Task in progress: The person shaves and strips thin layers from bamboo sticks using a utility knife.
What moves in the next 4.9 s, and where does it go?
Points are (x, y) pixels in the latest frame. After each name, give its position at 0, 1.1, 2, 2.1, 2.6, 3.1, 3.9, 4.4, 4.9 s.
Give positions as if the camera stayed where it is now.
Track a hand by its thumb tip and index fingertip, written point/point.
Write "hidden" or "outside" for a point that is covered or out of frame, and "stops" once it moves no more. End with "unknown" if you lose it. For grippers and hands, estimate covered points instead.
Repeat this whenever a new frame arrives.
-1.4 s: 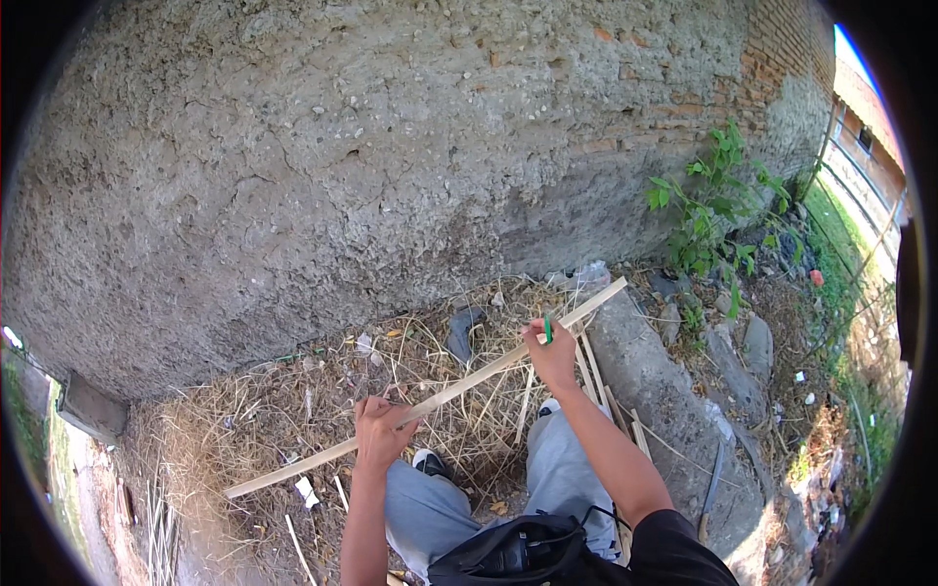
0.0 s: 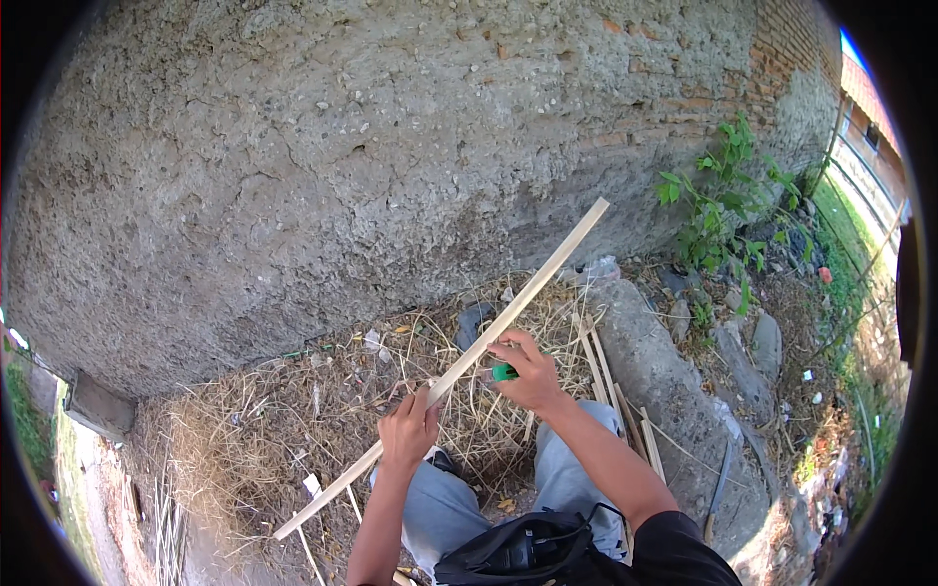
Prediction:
long flat bamboo strip: (440, 388) (446, 386) (444, 387) (453, 391) (457, 396) (461, 389) stops
green utility knife: (507, 372) (541, 352) (507, 362) (507, 359) (512, 370) (511, 387) (512, 383) (501, 374) (508, 364)
left hand: (435, 406)/(426, 391) (431, 408)/(424, 397) (452, 398)/(435, 402) (463, 403)/(445, 406) (454, 412)/(444, 421) (451, 401)/(450, 420) (459, 396)/(460, 414) (452, 398)/(452, 417) (463, 389)/(462, 407)
right hand: (500, 371)/(493, 352) (515, 341)/(510, 335) (491, 358)/(503, 364) (482, 360)/(492, 373) (480, 375)/(486, 376) (492, 389)/(496, 381) (499, 380)/(499, 369) (490, 369)/(491, 363) (500, 357)/(500, 354)

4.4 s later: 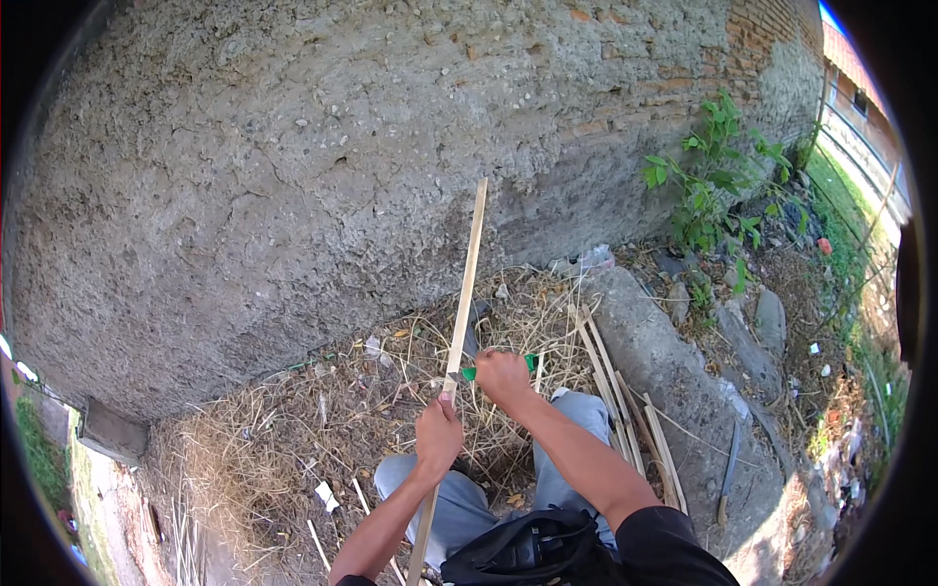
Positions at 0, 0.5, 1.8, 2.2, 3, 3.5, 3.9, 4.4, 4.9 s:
long flat bamboo strip: (450, 384) (456, 383) (485, 394) (467, 412) (451, 453) (487, 481) (396, 452) (297, 459) (334, 453)
green utility knife: (495, 369) (502, 359) (539, 307) (535, 316) (536, 323) (591, 327) (571, 349) (610, 347) (591, 338)
left hand: (446, 395)/(449, 414) (456, 385)/(457, 403) (480, 401)/(473, 416) (454, 447)/(450, 464) (411, 534)/(413, 546) outside (349, 547)/(349, 553) (281, 524)/(277, 526) (309, 524)/(310, 531)
right hand: (484, 364)/(485, 358) (493, 352)/(493, 349) (531, 310)/(540, 307) (529, 312)/(531, 314) (533, 322)/(533, 324) (578, 321)/(578, 325) (571, 356)/(575, 349) (604, 347)/(607, 342) (578, 343)/(581, 338)

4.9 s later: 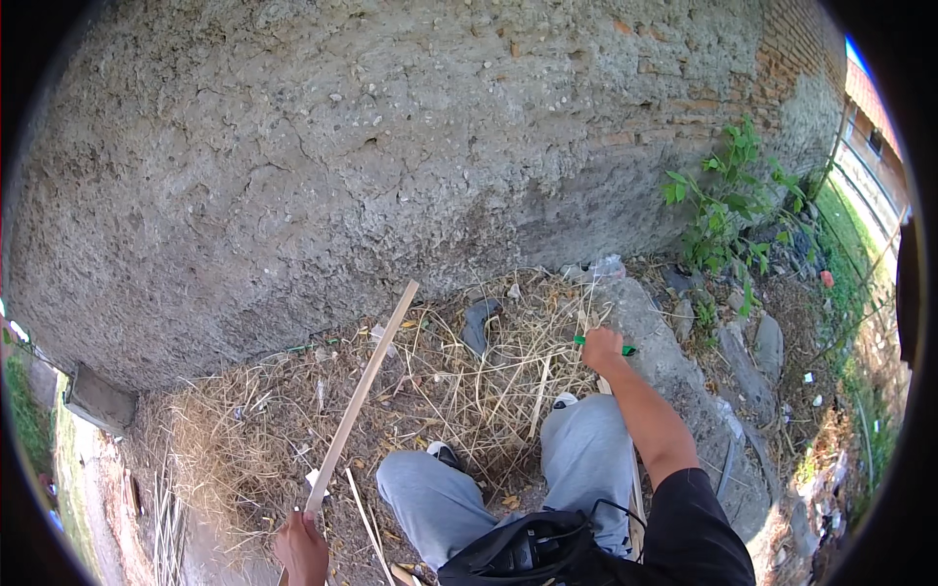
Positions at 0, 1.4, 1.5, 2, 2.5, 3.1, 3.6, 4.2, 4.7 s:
long flat bamboo strip: (337, 444) (443, 424) (436, 423) (444, 417) (454, 415) (440, 426) (432, 430) (432, 425) (458, 424)
green utility knife: (601, 346) (560, 347) (552, 349) (555, 350) (557, 352) (564, 350) (562, 352) (564, 349) (550, 335)
left hand: (306, 517)/(306, 523) (528, 538)/(566, 507) (492, 477)/(519, 455) (448, 430)/(430, 397) (445, 437)/(439, 426) (397, 446)/(385, 429) (328, 450)/(323, 427) (404, 457)/(389, 454) (453, 450)/(442, 466)
right hand: (589, 350)/(592, 345) (539, 317)/(535, 331) (539, 317)/(534, 331) (544, 320)/(538, 332) (538, 323)/(536, 334) (539, 326)/(553, 343) (537, 328)/(541, 339) (541, 322)/(540, 333) (534, 341)/(539, 334)

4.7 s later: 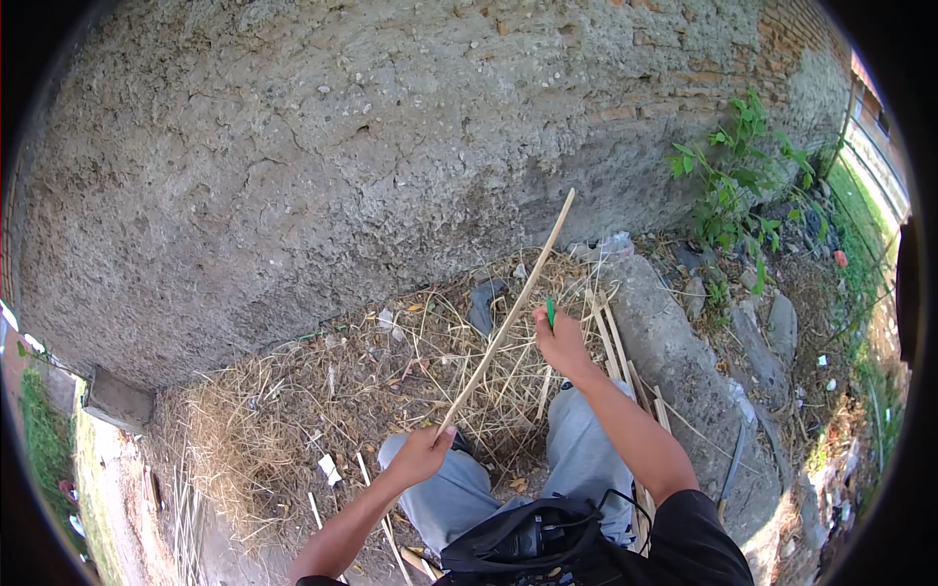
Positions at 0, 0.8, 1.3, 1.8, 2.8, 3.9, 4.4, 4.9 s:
long flat bamboo strip: (459, 406) (469, 390) (471, 385) (469, 390) (475, 388) (471, 430) (429, 431) (408, 409)
green utility knife: (551, 315) (496, 392) (498, 389) (493, 394) (494, 381) (560, 303) (624, 294) (600, 316)
left hand: (453, 432)/(443, 448) (466, 420)/(455, 430) (464, 421)/(452, 429) (460, 428)/(449, 440) (459, 440)/(450, 448) (413, 519)/(405, 516) (375, 532)/(372, 536) (378, 480)/(382, 490)
right hand: (535, 321)/(541, 314) (497, 391)/(505, 386) (494, 399)/(502, 382) (493, 404)/(495, 380) (495, 397)/(499, 388) (558, 304)/(563, 299) (617, 296)/(625, 300) (586, 321)/(598, 323)

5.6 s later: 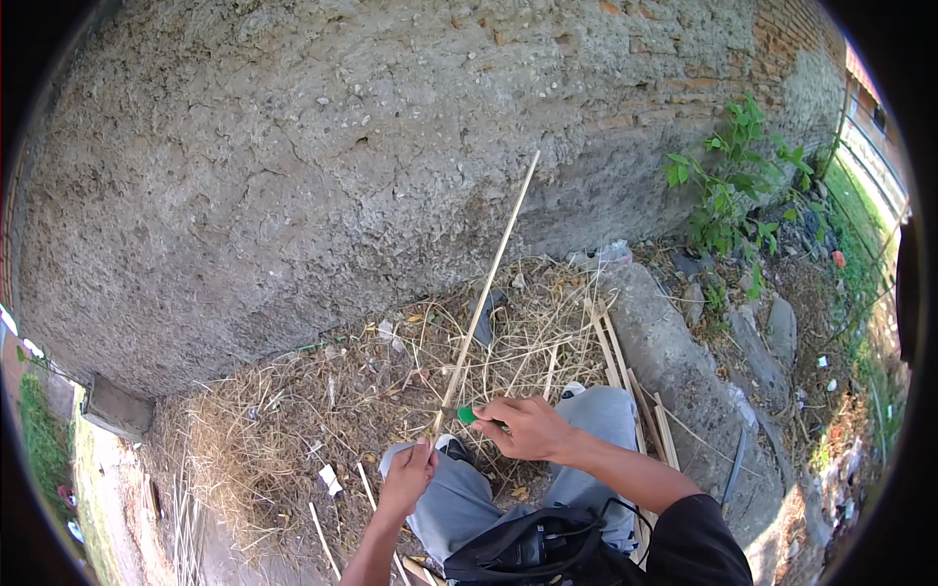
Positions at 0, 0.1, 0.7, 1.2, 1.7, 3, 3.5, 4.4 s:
long flat bamboo strip: (448, 398) (455, 402) (483, 412) (466, 420) (485, 403) (449, 437) (458, 423) (462, 437)
green utility knife: (475, 418) (475, 422) (512, 380) (527, 375) (493, 430) (620, 295) (520, 371) (538, 331)
left hand: (421, 439)/(436, 467) (430, 438)/(443, 465) (450, 469)/(455, 493) (427, 474)/(432, 497) (469, 457)/(467, 479) (392, 550)/(393, 564) (405, 520)/(407, 530) (402, 554)/(397, 555)
right hand: (480, 427)/(487, 416) (478, 431)/(485, 421) (520, 388)/(526, 380) (523, 381)/(532, 376) (494, 438)/(501, 427) (612, 298)/(619, 298) (517, 374)/(526, 368) (529, 345)/(533, 339)

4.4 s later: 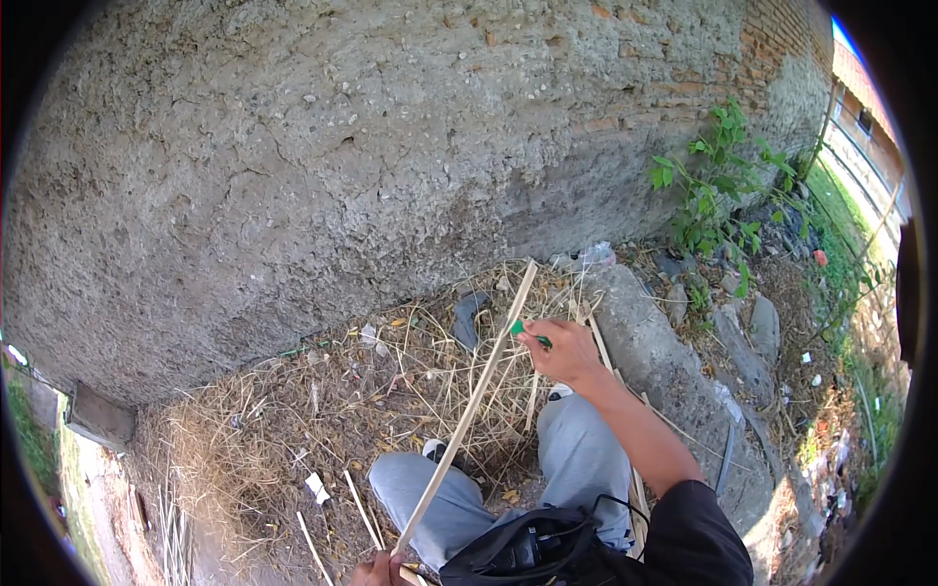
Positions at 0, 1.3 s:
long flat bamboo strip: (454, 442) (425, 447)
green utility knife: (529, 334) (478, 381)
right hand: (521, 348)/(525, 342) (474, 388)/(484, 381)

